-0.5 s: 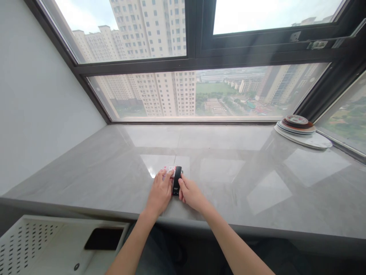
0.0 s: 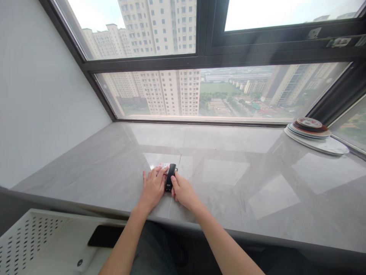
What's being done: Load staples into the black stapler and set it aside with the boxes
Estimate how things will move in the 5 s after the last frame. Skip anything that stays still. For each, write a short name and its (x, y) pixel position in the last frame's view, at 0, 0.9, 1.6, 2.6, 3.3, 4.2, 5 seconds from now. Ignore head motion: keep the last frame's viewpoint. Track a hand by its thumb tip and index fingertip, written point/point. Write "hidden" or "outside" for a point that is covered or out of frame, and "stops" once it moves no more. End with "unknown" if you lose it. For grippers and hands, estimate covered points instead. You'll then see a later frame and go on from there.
black stapler: (170, 177) (172, 178) (172, 178) (172, 178) (172, 178) (172, 178) (188, 172)
left hand: (164, 177)/(169, 168) (210, 195)/(210, 179) (210, 194)/(210, 179) (210, 195)/(211, 179) (210, 197)/(210, 181) (210, 197)/(210, 181) (210, 211)/(214, 214)
right hand: (173, 177)/(171, 171) (228, 197)/(229, 181) (228, 196)/(229, 181) unknown

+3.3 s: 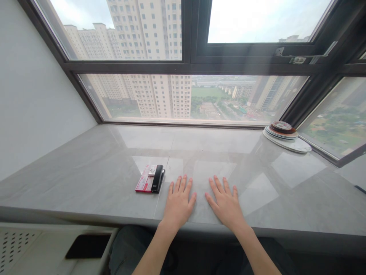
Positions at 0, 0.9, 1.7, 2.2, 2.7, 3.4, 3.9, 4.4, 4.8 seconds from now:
black stapler: (158, 179) (158, 179) (174, 173) (198, 177) (211, 175) stops
pink staple box: (148, 185) (148, 185) (148, 185) (148, 185) (148, 185) (202, 197) (205, 195) (202, 195) (208, 196)
left hand: (194, 195)/(194, 180) (194, 195)/(194, 180) (192, 207)/(196, 209) (199, 196)/(202, 182) (191, 188)/(188, 174) (201, 202)/(204, 183) (199, 201)/(201, 184) (199, 202)/(200, 185) (196, 193)/(197, 188)

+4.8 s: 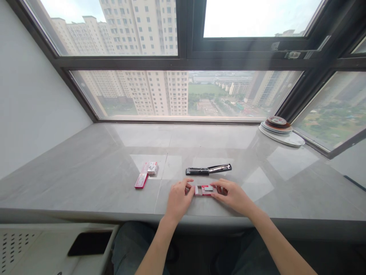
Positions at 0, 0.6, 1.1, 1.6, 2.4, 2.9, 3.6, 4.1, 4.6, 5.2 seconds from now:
black stapler: (208, 170) (208, 171) (210, 176) (211, 177) (200, 179) (219, 180) (205, 183) stops
pink staple box: (206, 190) (205, 192) (205, 192) (205, 192) (205, 192) (189, 186) (199, 192) stops
pink staple box: (141, 180) (141, 180) (141, 180) (141, 180) (141, 180) (141, 180) (141, 180) (156, 190) (198, 188) (199, 190)
pink staple box: (146, 167) (146, 167) (146, 167) (146, 167) (146, 167) (146, 167) (146, 167) (146, 167) (146, 167) (144, 175)
silver strip of staples: (209, 189) (204, 184) (196, 181) hidden hidden hidden hidden hidden hidden hidden
left hand: (195, 187)/(195, 182) (193, 180)/(191, 174) (193, 187)/(192, 181) (193, 187)/(193, 181) (191, 185)/(191, 178) (189, 196)/(197, 178) (174, 183)/(173, 175) (161, 198)/(157, 181) (203, 200)/(203, 182) (145, 180)/(149, 168)
right hand: (214, 194)/(211, 188) (203, 185)/(201, 185) (198, 182)/(195, 179) (216, 183)/(217, 188) (203, 181)/(205, 178) (220, 177)/(217, 173) (217, 181)/(215, 175) (218, 184)/(215, 180) (216, 184)/(212, 181) (215, 183)/(212, 180)

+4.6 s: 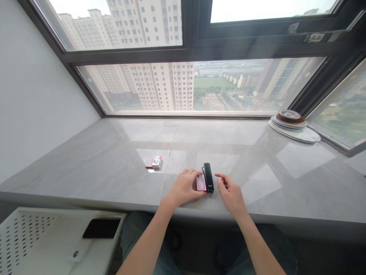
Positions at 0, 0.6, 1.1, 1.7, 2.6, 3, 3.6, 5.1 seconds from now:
black stapler: (208, 177) (208, 177) (208, 177) (208, 177) (215, 175) (273, 169) (280, 169) (280, 169)
pink staple box: (201, 183) (271, 178) stops
pink staple box: (149, 163) (148, 169) (201, 179) (202, 180) (208, 179) (268, 174) (271, 173) (271, 173)
small white printed box: (157, 162) (157, 162) (157, 162) (161, 160) (204, 166) (257, 160) (261, 162) (261, 162)
left hand: (206, 194)/(206, 177) (150, 173)/(153, 162) (201, 189)/(204, 172) (170, 160)/(168, 155) (207, 169)/(205, 164) (260, 161)/(250, 154) (224, 168)/(222, 162) (191, 181)/(192, 170)
right hand: (219, 179)/(216, 176) (219, 178)/(215, 175) (215, 181)/(212, 176) (211, 192)/(219, 172) (215, 191)/(211, 179) (269, 184)/(264, 178) (269, 176)/(270, 163) unknown

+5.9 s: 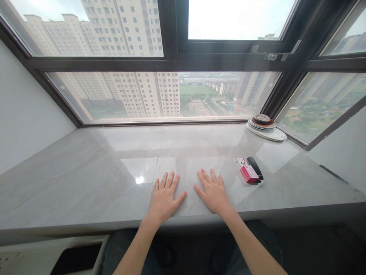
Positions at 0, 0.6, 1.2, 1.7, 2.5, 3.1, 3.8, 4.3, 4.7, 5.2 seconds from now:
black stapler: (255, 169) (255, 169) (255, 169) (253, 168) (195, 175) (206, 180) (205, 180) (204, 180) (198, 177) (183, 175)
pink staple box: (250, 180) (250, 180) (250, 180) (250, 180) (250, 180) (250, 180) (250, 180) (176, 179) (185, 191) (185, 191)
pink staple box: (250, 176) (250, 176) (250, 176) (250, 176) (250, 176) (250, 176) (154, 175) stops
pink staple box: (250, 172) (250, 172) (250, 172) (250, 172) (175, 179) (144, 170) (146, 173) (140, 176) stops
small white printed box: (241, 163) (241, 163) (241, 163) (241, 163) (176, 168) stops
left hand: (184, 192)/(181, 175) (186, 190)/(180, 174) (185, 189)/(180, 174) (185, 189)/(180, 174) (180, 180)/(171, 169) (149, 171)/(144, 168) (150, 172)/(150, 169) (181, 178)/(177, 174) (184, 196)/(184, 186) (182, 200)/(183, 183)

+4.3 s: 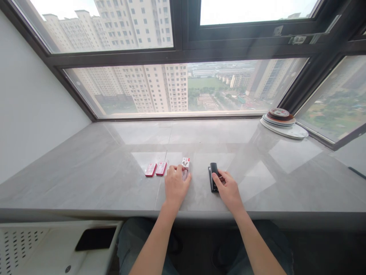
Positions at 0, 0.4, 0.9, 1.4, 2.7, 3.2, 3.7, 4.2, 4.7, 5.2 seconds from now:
black stapler: (214, 177) (208, 174) (193, 171) (205, 175) (205, 173) (205, 174) (205, 174) (206, 172) (192, 174) (200, 172)
pink staple box: (185, 175) (194, 187) (194, 187) (194, 187) (190, 190) (190, 190) (199, 189) (199, 188) (197, 189) (169, 175)
left hand: (190, 174)/(185, 170) (192, 192)/(193, 181) (191, 196)/(191, 179) (189, 195)/(190, 186) (187, 195)/(188, 186) (187, 195)/(188, 185) (185, 187)/(185, 193) (191, 185)/(193, 180) (197, 189)/(196, 185) (174, 174)/(171, 173)
right hand: (216, 175)/(215, 171) (208, 177)/(206, 167) (192, 169)/(192, 166) (222, 174)/(217, 183) (190, 177)/(190, 177) (190, 189)/(190, 190) (211, 186)/(213, 193) (223, 173)/(221, 168) (195, 177)/(193, 171) (204, 174)/(203, 170)

